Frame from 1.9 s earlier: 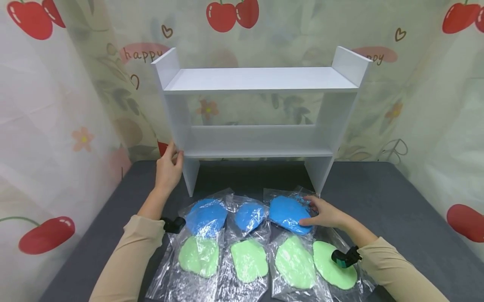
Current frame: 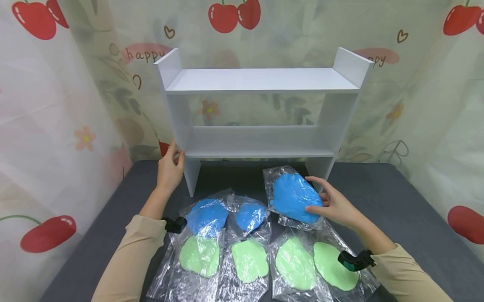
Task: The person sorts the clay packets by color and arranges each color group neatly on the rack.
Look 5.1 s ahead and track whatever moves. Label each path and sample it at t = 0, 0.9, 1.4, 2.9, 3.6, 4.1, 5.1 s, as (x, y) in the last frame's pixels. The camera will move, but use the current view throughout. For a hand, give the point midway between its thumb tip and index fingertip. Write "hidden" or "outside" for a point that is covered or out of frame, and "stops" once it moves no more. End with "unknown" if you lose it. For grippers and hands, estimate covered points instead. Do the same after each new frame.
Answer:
blue clay packet: (296, 197) (271, 166) (242, 127) (208, 74) (201, 74) stops
right hand: (303, 192) (284, 167) (260, 131) (219, 79) (220, 82) (236, 104) (261, 181)

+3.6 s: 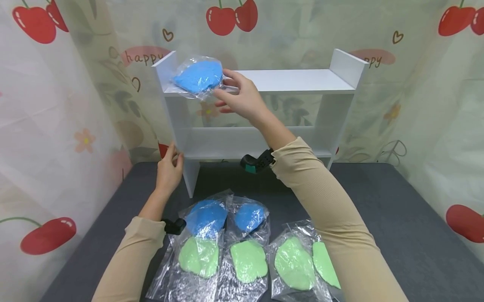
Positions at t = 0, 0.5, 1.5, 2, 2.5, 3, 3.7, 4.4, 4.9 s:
right hand: (218, 84) (233, 105) (259, 181) (266, 196) (266, 199) (267, 202) (259, 206) (259, 210) (262, 205)

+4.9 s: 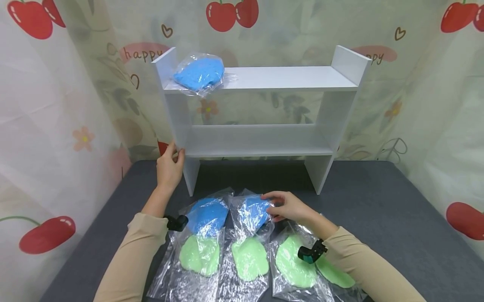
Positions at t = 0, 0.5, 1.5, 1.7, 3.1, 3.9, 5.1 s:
small blue clay packet: (253, 213) (257, 204) (262, 174) (263, 166) (263, 86) (263, 68) (260, 72)
right hand: (263, 203) (266, 194) (275, 165) (277, 157) (280, 83) (276, 65) (279, 68)

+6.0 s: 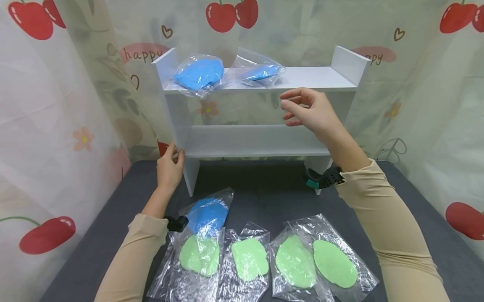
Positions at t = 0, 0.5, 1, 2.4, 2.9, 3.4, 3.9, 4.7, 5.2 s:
blue clay packet in long bag: (206, 217) (206, 217) (206, 217) (206, 217) (206, 217) (206, 219) (206, 220) (213, 215) (223, 211)
right hand: (279, 104) (265, 149) (252, 181) (222, 198) (218, 204) (219, 206) (221, 208) (228, 203) (236, 197)

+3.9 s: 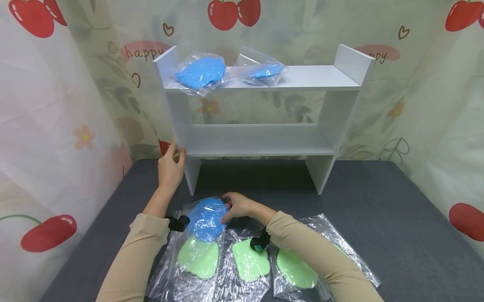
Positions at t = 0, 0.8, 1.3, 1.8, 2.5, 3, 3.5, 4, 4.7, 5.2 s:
blue clay packet in long bag: (207, 220) (214, 214) (224, 211) (230, 206) (240, 198) (248, 192) (257, 183) (267, 171) (282, 145) (304, 116)
right hand: (222, 207) (229, 203) (237, 196) (242, 194) (255, 186) (264, 179) (276, 173) (289, 161) (310, 137) (338, 107)

